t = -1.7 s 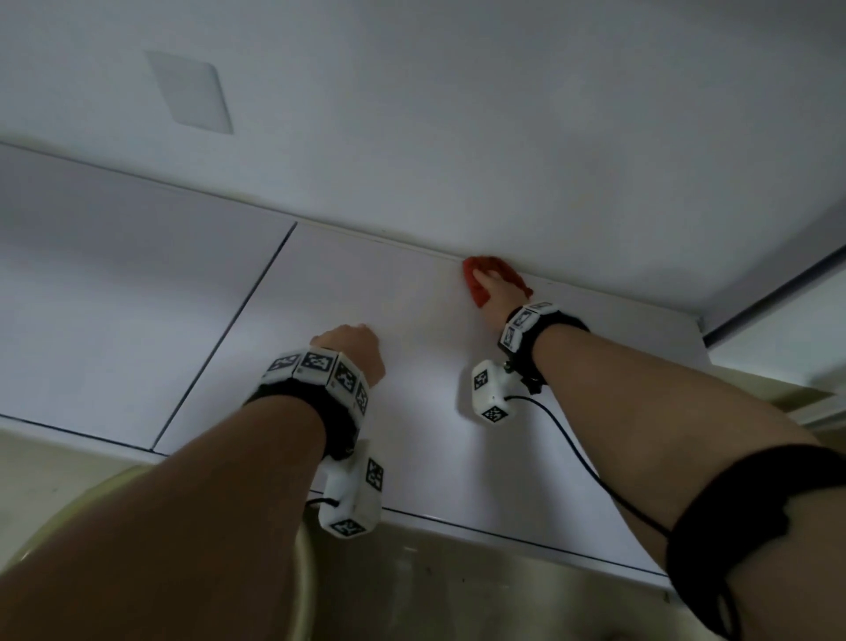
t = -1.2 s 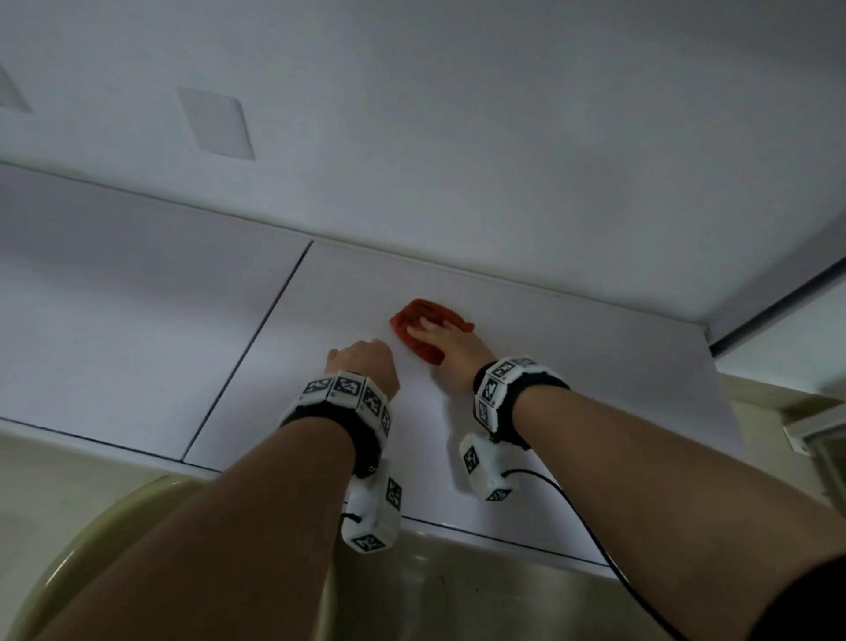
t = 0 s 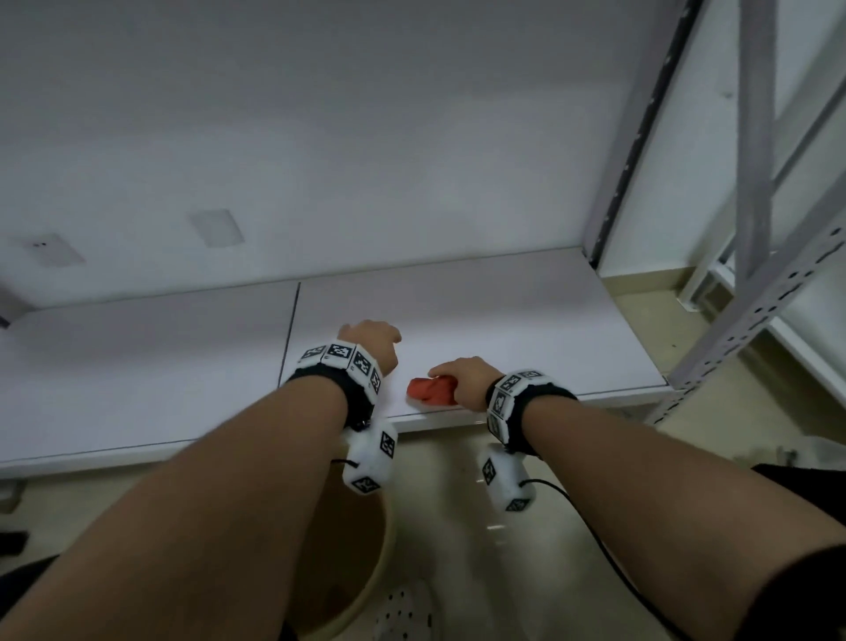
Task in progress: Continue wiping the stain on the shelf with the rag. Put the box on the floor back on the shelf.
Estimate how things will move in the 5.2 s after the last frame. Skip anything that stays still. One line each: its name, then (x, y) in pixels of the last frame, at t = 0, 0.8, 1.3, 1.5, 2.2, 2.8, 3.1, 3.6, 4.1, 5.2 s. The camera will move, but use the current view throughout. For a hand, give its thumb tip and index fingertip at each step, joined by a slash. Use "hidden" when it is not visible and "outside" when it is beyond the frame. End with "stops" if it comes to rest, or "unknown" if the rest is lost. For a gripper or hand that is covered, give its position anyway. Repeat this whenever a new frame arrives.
red rag: (431, 390) (317, 359) (288, 356) (263, 382) (307, 476) (312, 504) stops
left hand: (382, 347)/(398, 330) (249, 384)/(275, 318) (242, 400)/(232, 365) (191, 412)/(192, 393) (257, 463)/(256, 455) (235, 447)/(251, 444) (164, 432)/(184, 424) outside outside outside
right hand: (454, 386)/(429, 372) (338, 386)/(295, 327) (278, 381)/(233, 326) (231, 401)/(197, 370) (298, 435)/(298, 436) (316, 426)/(305, 422) (257, 406)/(248, 407) (51, 443)/(51, 443) outside outside

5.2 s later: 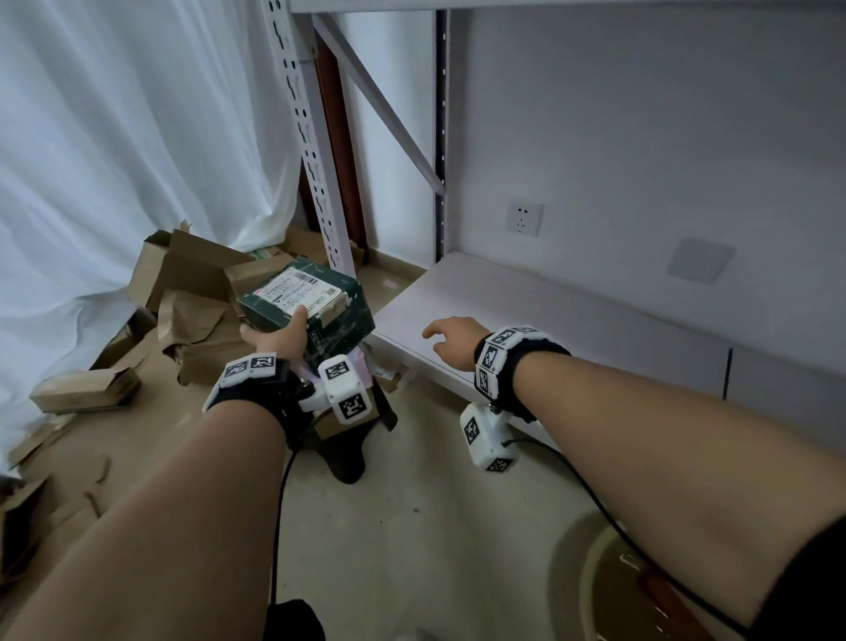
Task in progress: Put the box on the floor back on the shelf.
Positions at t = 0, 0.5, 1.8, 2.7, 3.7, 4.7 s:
dark green box: (308, 308) (311, 306) (469, 296) (823, 450) outside outside
pink box: (340, 379) (340, 379) (340, 379) hidden hidden (316, 342)
left hand: (303, 306)/(241, 330) (302, 309)/(273, 330) (454, 290)/(461, 283) (775, 407)/(771, 362) (803, 425)/(807, 383) (347, 357)/(331, 332)
right hand: (440, 341)/(426, 333) (441, 338)/(426, 325) (537, 276)/(511, 311) outside outside (494, 319)/(497, 315)

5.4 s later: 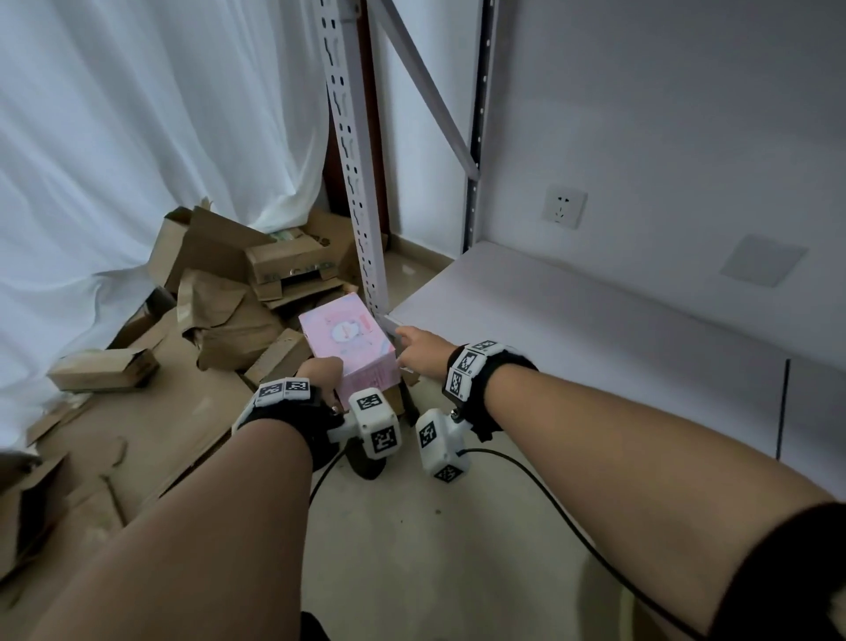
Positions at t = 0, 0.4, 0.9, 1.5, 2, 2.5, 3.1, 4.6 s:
pink box: (349, 342) (375, 329) (548, 310) (788, 388) (816, 417) (824, 415) outside outside
left hand: (344, 357)/(336, 364) (372, 326)/(346, 314) (539, 364)/(501, 277) (809, 424)/(762, 350) outside/(808, 391) outside/(833, 398) (812, 439)/(801, 381) (729, 428)/(728, 385)
right hand: (397, 362)/(393, 344) (416, 359)/(404, 345) (605, 367)/(602, 343) outside outside outside outside outside

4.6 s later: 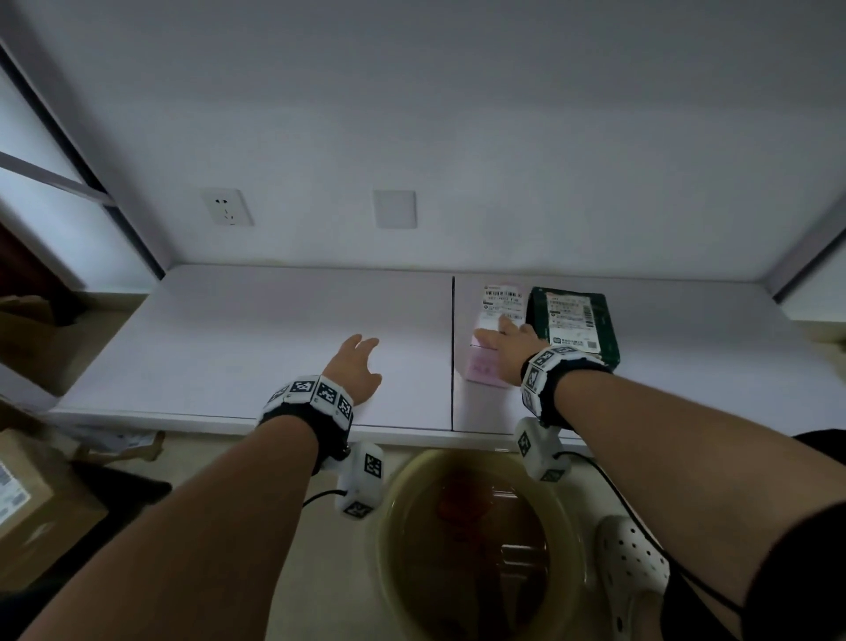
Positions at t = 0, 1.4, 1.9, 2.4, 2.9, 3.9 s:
brown cardboard box with white label: (33, 509) (36, 495) (37, 490) (49, 485) (127, 425) (425, 331)
left hand: (377, 371)/(373, 333) outside outside outside (47, 445)/(14, 465) (420, 324)/(400, 334)
right hand: (516, 364)/(477, 337) (25, 520)/(20, 487) (19, 528)/(10, 495) (26, 515)/(28, 484) (157, 427)/(163, 407) (568, 336)/(607, 324)

